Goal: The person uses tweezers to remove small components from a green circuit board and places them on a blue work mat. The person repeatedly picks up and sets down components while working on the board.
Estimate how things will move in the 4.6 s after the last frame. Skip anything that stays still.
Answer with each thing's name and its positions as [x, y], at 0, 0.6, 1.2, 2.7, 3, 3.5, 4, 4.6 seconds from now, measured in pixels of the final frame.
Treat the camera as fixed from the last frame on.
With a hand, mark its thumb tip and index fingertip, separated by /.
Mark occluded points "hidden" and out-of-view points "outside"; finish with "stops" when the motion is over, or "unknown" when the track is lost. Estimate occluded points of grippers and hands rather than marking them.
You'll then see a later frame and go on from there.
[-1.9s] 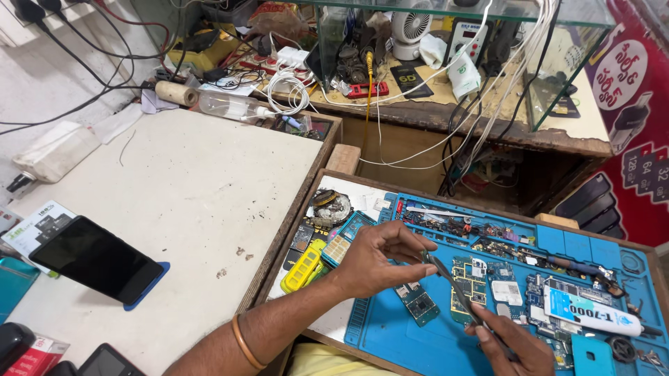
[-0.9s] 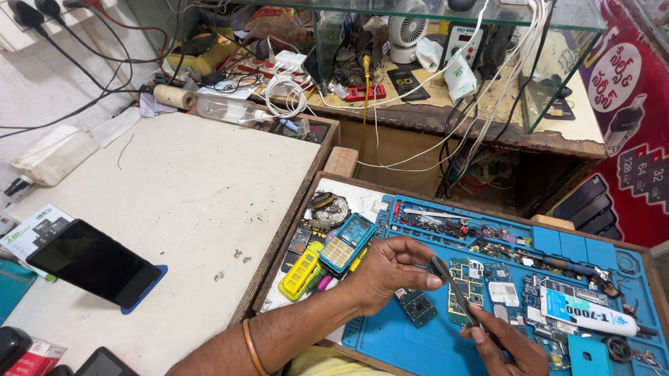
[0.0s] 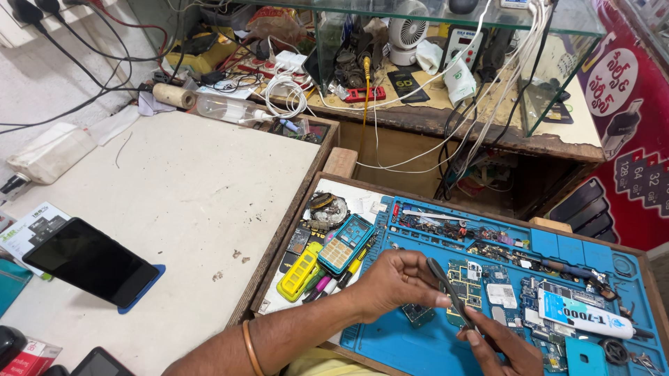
black and white toothbrush: [461, 309] [462, 309] [466, 310] [467, 311] [465, 309] [469, 316] [474, 305] [464, 305]
small square green circuit board: [431, 262] [431, 258] [438, 272] [437, 264] [437, 270] [415, 243] [436, 261] [434, 258]
left hand: [438, 296]/[439, 276] [425, 268]/[427, 240] [432, 290]/[438, 260] [430, 276]/[432, 247] [435, 287]/[437, 259] [409, 241]/[411, 234] [432, 276]/[436, 251] [428, 264]/[432, 253]

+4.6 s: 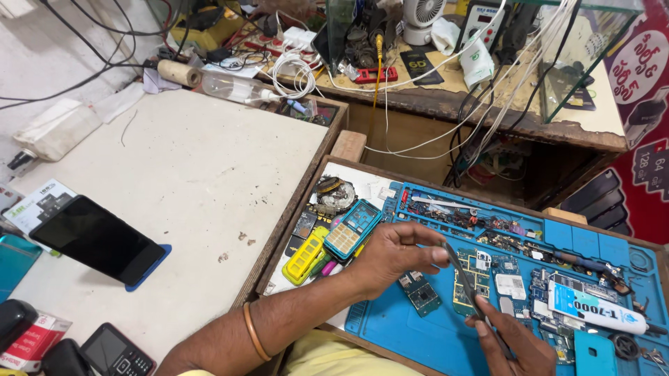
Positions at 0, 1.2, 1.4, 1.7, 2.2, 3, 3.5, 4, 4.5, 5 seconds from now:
black and white toothbrush: [474, 299] [474, 302] [469, 302] [470, 304] [477, 307] [477, 304] [490, 300] [494, 296] [473, 305] [476, 304]
small square green circuit board: [444, 251] [444, 255] [442, 257] [442, 250] [449, 262] [449, 263] [433, 246] [423, 235] [432, 251] [444, 256]
left hand: [438, 257]/[442, 245] [438, 266]/[441, 230] [438, 269]/[442, 233] [439, 266]/[441, 231] [446, 279]/[449, 240] [444, 281]/[448, 241] [425, 234]/[439, 236] [414, 219]/[438, 232] [429, 234]/[450, 246] [442, 251]/[451, 240]
right hand: [483, 325]/[483, 302] [484, 327]/[485, 304] [480, 329]/[482, 304] [481, 331]/[483, 306] [483, 331]/[484, 307] [487, 331]/[487, 307] [496, 327]/[501, 302] [501, 326]/[507, 302] [483, 334]/[481, 307] [483, 331]/[482, 304]

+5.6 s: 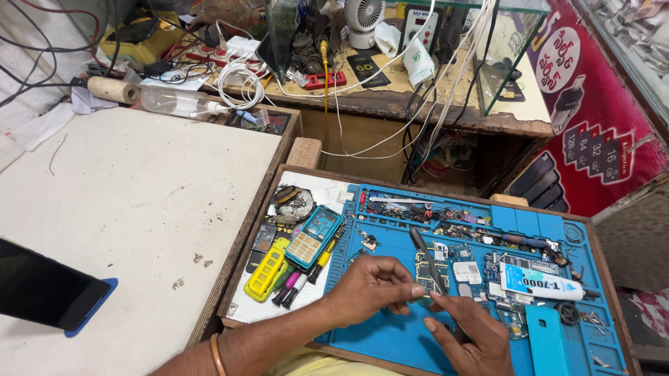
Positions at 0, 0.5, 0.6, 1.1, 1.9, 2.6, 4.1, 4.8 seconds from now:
black and white toothbrush: [439, 282] [438, 283] [437, 282] [445, 289] [431, 287] [449, 282] [498, 266] [492, 251]
small square green circuit board: [426, 294] [430, 309] [430, 311] [433, 322] [427, 319] [435, 320] [403, 278] [387, 235]
left hand: [417, 290]/[413, 293] [425, 306]/[424, 309] [426, 306]/[425, 308] [428, 310]/[441, 325] [430, 322]/[414, 322] [426, 311]/[430, 320] [402, 280]/[400, 281] [364, 228]/[361, 224]
right hand: [428, 325]/[434, 292] [425, 328]/[436, 293] [426, 327]/[437, 293] [429, 338]/[439, 303] [424, 335]/[429, 301] [426, 335]/[440, 304] [489, 293]/[487, 281] [456, 297]/[481, 265]

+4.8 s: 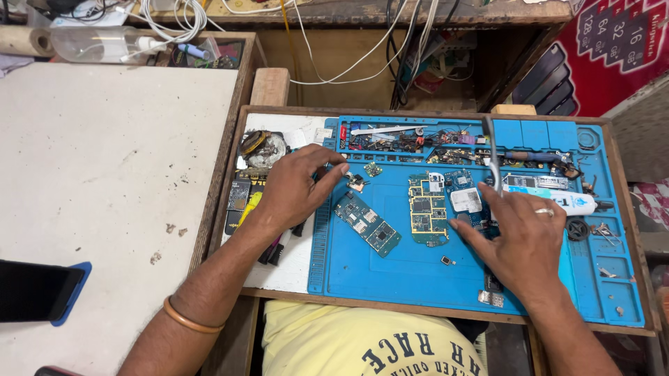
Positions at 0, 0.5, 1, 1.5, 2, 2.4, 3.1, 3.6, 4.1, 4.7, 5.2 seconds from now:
black and white toothbrush: [495, 173] [488, 181] [526, 167] [517, 167] [489, 176] [491, 177] [469, 187] [467, 199] [434, 214] [430, 219] [440, 219]
small green board with copper patch: [355, 182] [355, 182] [355, 182] [355, 182] [355, 182] [355, 182] [355, 182] [393, 206] [427, 251] stops
long green phone board with SIM slots: [367, 223] [367, 223] [367, 223] [367, 223] [362, 238] [360, 251] [398, 205] stops
blue phone board with keypad contacts: [466, 203] [461, 208] [475, 215] [469, 211] stops
teal phone front cover with keypad: [287, 181] [287, 181] [287, 181] [287, 181] [287, 181] [287, 181] [301, 194] [325, 208] stops
left hand: [343, 168]/[340, 163] [348, 188]/[342, 177] [353, 241]/[361, 200] [349, 243]/[365, 207] [346, 222]/[351, 221] [338, 237]/[356, 230] [354, 196]/[354, 177] [384, 208]/[391, 199] [418, 261]/[425, 246] [416, 246]/[424, 248] [412, 238]/[420, 244]
right hand: [455, 229]/[483, 191] [456, 230]/[478, 196] [504, 207]/[511, 175] [488, 210]/[505, 169] [463, 224]/[475, 195] [467, 223]/[477, 194] [458, 232]/[462, 209] [455, 240]/[458, 216] [433, 260]/[436, 247] [434, 262]/[436, 255] [434, 264]/[438, 247]

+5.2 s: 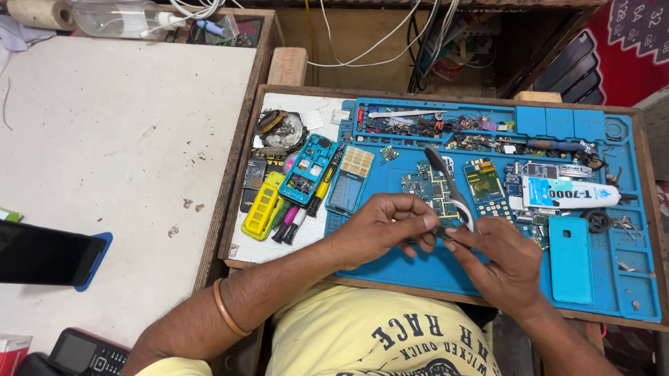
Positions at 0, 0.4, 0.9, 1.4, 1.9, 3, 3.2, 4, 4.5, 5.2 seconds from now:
black and white toothbrush: [458, 202] [468, 220] [468, 189] [452, 196] [465, 244] [498, 178] [505, 177] [495, 177] [508, 176] [493, 181]
small green board with copper patch: [440, 232] [445, 233] [441, 227] [438, 223] [467, 269] [497, 207] [498, 206] [488, 208] [502, 209] [483, 203]
left hand: [429, 220]/[436, 226] [431, 233]/[439, 214] [431, 235]/[434, 212] [429, 230]/[442, 205] [459, 273]/[469, 257] [414, 115]/[416, 62] [397, 95]/[395, 44] [420, 98]/[419, 62] [473, 135]/[472, 100] [476, 204]/[476, 200]
right hand: [449, 246]/[454, 229] [458, 246]/[460, 237] [458, 238]/[459, 221] [456, 234]/[451, 230] [465, 282]/[463, 276] [511, 212]/[490, 213] [513, 213]/[498, 205] [503, 214]/[495, 208] [516, 209]/[508, 216] [486, 218]/[479, 210]

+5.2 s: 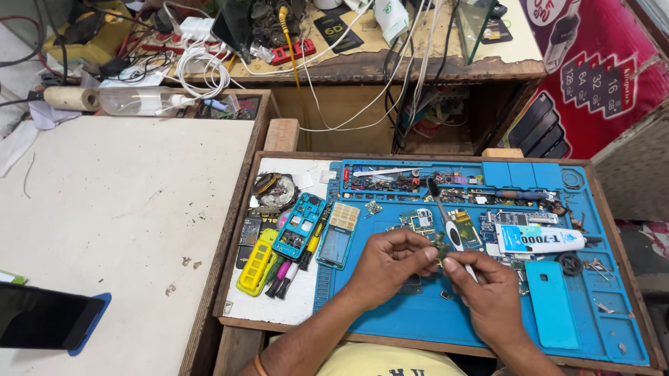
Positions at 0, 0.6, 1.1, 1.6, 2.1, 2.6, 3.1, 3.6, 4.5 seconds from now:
black and white toothbrush: [452, 230] [420, 252] [423, 257] [419, 254] stops
small green board with copper patch: [442, 252] [374, 224] [380, 225] [381, 224] [380, 219] [384, 226] [388, 221] [373, 216] [380, 216]
left hand: [431, 254]/[433, 249] [367, 225]/[360, 230] [382, 241]/[379, 206] [388, 242]/[380, 208] [379, 232]/[378, 202] [389, 240]/[385, 209] [382, 235]/[386, 205] [370, 224]/[371, 200] [379, 231]/[374, 199]
right hand: [449, 265]/[444, 258] [435, 280]/[430, 251] [431, 283]/[432, 253] [432, 280]/[424, 255] [433, 282]/[426, 257] [435, 283]/[426, 257] [440, 279]/[433, 253] [441, 279]/[438, 251] [437, 283]/[426, 256]

